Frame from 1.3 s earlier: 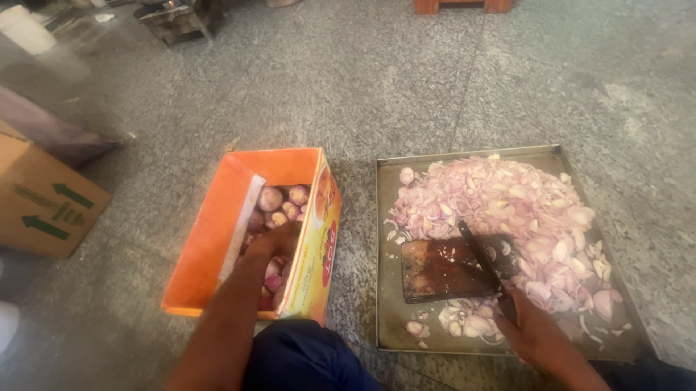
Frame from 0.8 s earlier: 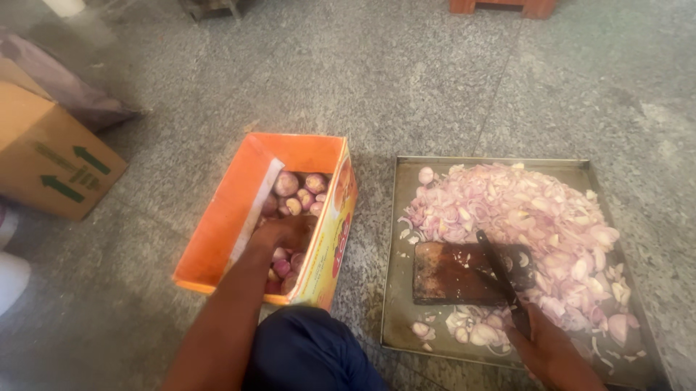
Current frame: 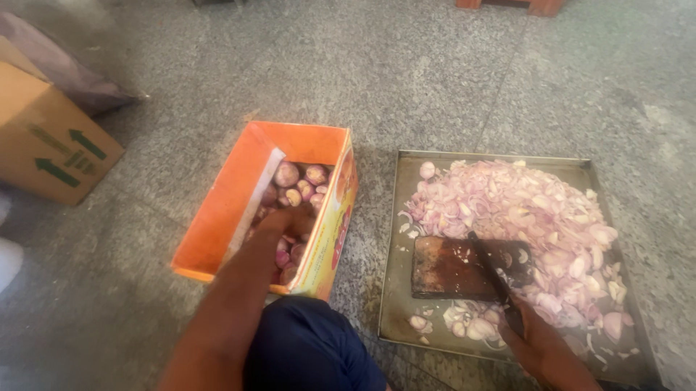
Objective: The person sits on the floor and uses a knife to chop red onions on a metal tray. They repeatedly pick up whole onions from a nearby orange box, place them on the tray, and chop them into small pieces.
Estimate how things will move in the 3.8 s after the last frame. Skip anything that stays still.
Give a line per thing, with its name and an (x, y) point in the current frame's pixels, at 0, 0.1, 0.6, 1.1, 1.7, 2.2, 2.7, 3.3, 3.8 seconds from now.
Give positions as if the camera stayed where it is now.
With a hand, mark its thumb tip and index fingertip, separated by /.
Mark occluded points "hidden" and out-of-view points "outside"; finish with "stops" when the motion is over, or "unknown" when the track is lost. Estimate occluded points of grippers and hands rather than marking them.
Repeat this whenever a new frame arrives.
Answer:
black-handled knife: (494, 278) (493, 276) (489, 270) (498, 269) (490, 273) (489, 276) (485, 284) (481, 296) (483, 290)
handful of peeled red onions: hidden (296, 220) (283, 201) (374, 252) (373, 274) stops
left hand: (319, 224)/(318, 214) (318, 224)/(317, 214) (305, 210)/(302, 194) (383, 247)/(377, 238) (369, 231)/(370, 214) (287, 252)/(283, 244) (301, 253)/(305, 245) (297, 250)/(296, 247) (299, 242)/(295, 239)
right hand: (501, 322)/(510, 294) (499, 323)/(510, 294) (496, 316)/(510, 285) (504, 318)/(518, 285) (501, 322)/(513, 295) (501, 326)/(513, 295) (499, 333)/(509, 306) (494, 340)/(505, 319) (493, 336)/(504, 317)

